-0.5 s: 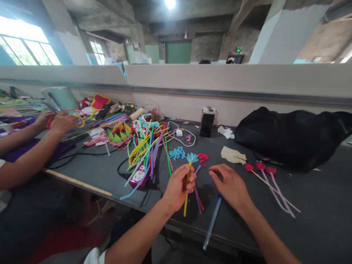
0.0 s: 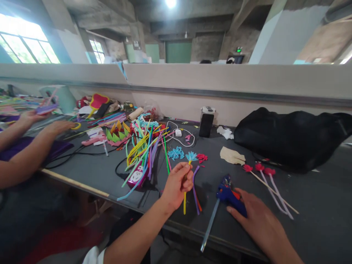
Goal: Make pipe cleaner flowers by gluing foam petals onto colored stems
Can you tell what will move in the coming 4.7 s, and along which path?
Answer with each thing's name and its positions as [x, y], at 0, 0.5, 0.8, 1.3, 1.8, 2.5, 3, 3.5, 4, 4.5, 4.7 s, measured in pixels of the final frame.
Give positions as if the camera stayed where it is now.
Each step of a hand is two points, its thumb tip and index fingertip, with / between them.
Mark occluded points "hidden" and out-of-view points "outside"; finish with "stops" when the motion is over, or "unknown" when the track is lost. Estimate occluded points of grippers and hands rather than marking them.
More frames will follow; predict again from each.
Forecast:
blue flower on yellow pipe cleaner stem: [188, 177] [187, 181] [191, 185] [193, 186] [194, 187] [194, 187] [194, 187] stops
blue hot glue gun: [226, 193] [254, 185] [238, 192] [223, 192] [223, 192] [222, 191] [223, 192] [223, 192] [224, 193] [227, 195] [228, 198]
left hand: [191, 166]/[190, 169] [192, 168]/[192, 171] [195, 172]/[195, 174] [197, 173]/[198, 177] [197, 174]/[198, 177] [197, 173]/[198, 177] stops
right hand: [231, 204]/[234, 191] [247, 193]/[242, 190] [235, 207]/[227, 194] [224, 206]/[217, 198] [221, 204]/[219, 203] [218, 205]/[220, 205] [218, 204]/[224, 208] [218, 205]/[224, 209] [218, 204]/[224, 209] [224, 211]/[216, 198] [220, 209]/[218, 196]

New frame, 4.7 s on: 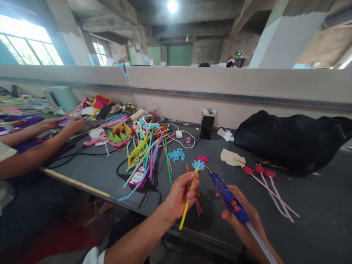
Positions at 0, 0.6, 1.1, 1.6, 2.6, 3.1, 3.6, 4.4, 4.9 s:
blue flower on yellow pipe cleaner stem: [192, 188] [176, 173] [183, 178] [185, 178] [187, 182] [188, 182] [193, 187] [198, 192] [198, 194]
blue hot glue gun: [229, 199] [219, 199] stops
left hand: [196, 175]/[197, 178] [179, 160]/[179, 162] [186, 165]/[188, 168] [189, 166]/[190, 169] [191, 168]/[192, 171] [192, 169]/[193, 172] [197, 173]/[198, 176] [203, 179]/[205, 182] [204, 180]/[205, 183]
right hand: [221, 211]/[219, 197] [227, 209]/[226, 200] [195, 190]/[189, 190] [203, 181]/[201, 183] [206, 177]/[203, 180] [197, 186]/[192, 187] [213, 171]/[212, 170] [212, 173]/[210, 172] [212, 174]/[211, 173]

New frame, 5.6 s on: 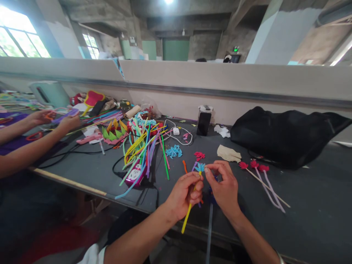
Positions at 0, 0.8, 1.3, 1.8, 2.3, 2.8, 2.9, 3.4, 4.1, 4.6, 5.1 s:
blue flower on yellow pipe cleaner stem: [195, 190] [191, 184] [192, 184] [188, 183] [186, 180] [191, 185] [191, 185] [193, 187] [194, 190] stops
small blue petal: hidden hidden hidden hidden [198, 161] [201, 174] [202, 174] [203, 170] stops
left hand: [201, 176]/[201, 179] [197, 171]/[197, 174] [194, 170]/[198, 175] [192, 169]/[196, 174] [189, 166]/[192, 170] [195, 170]/[197, 174] [196, 170]/[198, 174] [198, 172]/[197, 177] [202, 175]/[200, 179] stops
right hand: [208, 169]/[207, 169] [216, 167]/[212, 165] [201, 160]/[198, 159] [177, 156]/[176, 154] [200, 160]/[196, 157] [205, 172]/[202, 171] [206, 172]/[202, 171] [209, 170]/[207, 170] stops

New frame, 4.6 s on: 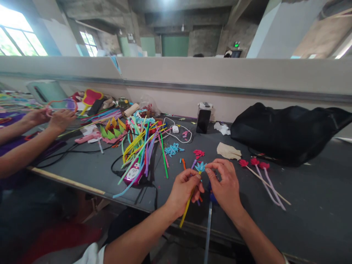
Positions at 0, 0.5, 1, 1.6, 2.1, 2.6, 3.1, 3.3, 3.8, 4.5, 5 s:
blue flower on yellow pipe cleaner stem: [193, 189] [193, 190] [193, 190] [193, 190] [194, 187] [192, 184] [193, 188] [192, 188] [193, 188] [188, 182] [188, 182]
left hand: [202, 175]/[199, 179] [202, 176]/[200, 179] [202, 176]/[200, 180] [203, 176]/[200, 180] [200, 173]/[201, 177] [197, 171]/[199, 177] [200, 174]/[199, 181] [201, 174]/[199, 181] [203, 177]/[202, 182] [191, 168]/[193, 172] [192, 169]/[194, 172]
right hand: [208, 169]/[208, 169] [208, 169]/[207, 169] [207, 169]/[206, 170] [208, 170]/[206, 170] [213, 168]/[211, 162] [209, 169]/[207, 165] [207, 171]/[205, 167] [207, 172]/[205, 169] [208, 172]/[206, 171] [202, 179]/[203, 179] [201, 182]/[203, 186]

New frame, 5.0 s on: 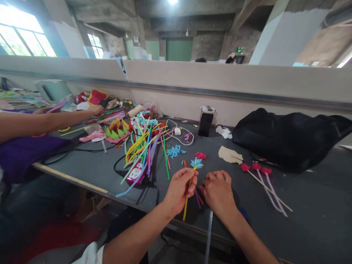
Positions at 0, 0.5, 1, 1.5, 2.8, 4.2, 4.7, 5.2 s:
blue flower on yellow pipe cleaner stem: [190, 184] [189, 184] [190, 185] [194, 189] [194, 190] [195, 190] [194, 192] [191, 187]
small blue petal: hidden hidden [211, 171] [204, 172] [204, 173] hidden hidden hidden
small blue petal: hidden hidden hidden [183, 151] [183, 151] [183, 151] [193, 158] [205, 166]
left hand: [194, 171]/[196, 174] [195, 170]/[196, 174] [196, 171]/[197, 175] [199, 175]/[201, 180] [203, 178]/[201, 183] [199, 176]/[202, 181] [198, 178]/[203, 185] [194, 172]/[199, 178]
right hand: [203, 185]/[204, 188] [207, 177]/[206, 179] [215, 170]/[214, 166] [209, 173]/[206, 172] [208, 173]/[207, 174] [214, 167]/[211, 166] [178, 159]/[178, 154] [199, 159]/[199, 160]

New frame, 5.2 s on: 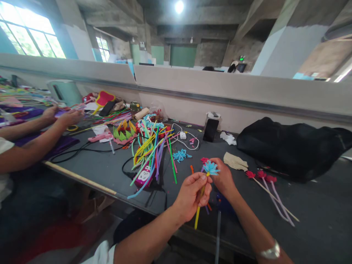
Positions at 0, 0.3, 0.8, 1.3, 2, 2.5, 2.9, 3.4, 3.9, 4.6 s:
blue flower on yellow pipe cleaner stem: [203, 191] [204, 191] [205, 193] [207, 195] [208, 195] [208, 196] [208, 197] [207, 197] [205, 193] [210, 194]
small blue petal: [215, 171] [224, 177] [219, 181] [219, 180] [221, 181] [221, 182] [221, 184] [220, 182] hidden hidden
left hand: [207, 176]/[210, 182] [209, 176]/[211, 182] [209, 178]/[210, 183] [214, 182]/[214, 188] [214, 182]/[213, 189] [216, 184]/[214, 190] [218, 186]/[215, 191] [217, 186]/[214, 191] [214, 182]/[211, 184] [216, 185]/[216, 188]
right hand: [208, 164]/[207, 164] [224, 179]/[223, 178] [224, 183]/[218, 178] [223, 183]/[224, 179] [224, 183]/[225, 181] [225, 183]/[225, 181] [224, 183]/[227, 180] [223, 182]/[228, 179] [224, 183]/[223, 180] [229, 184]/[226, 180]

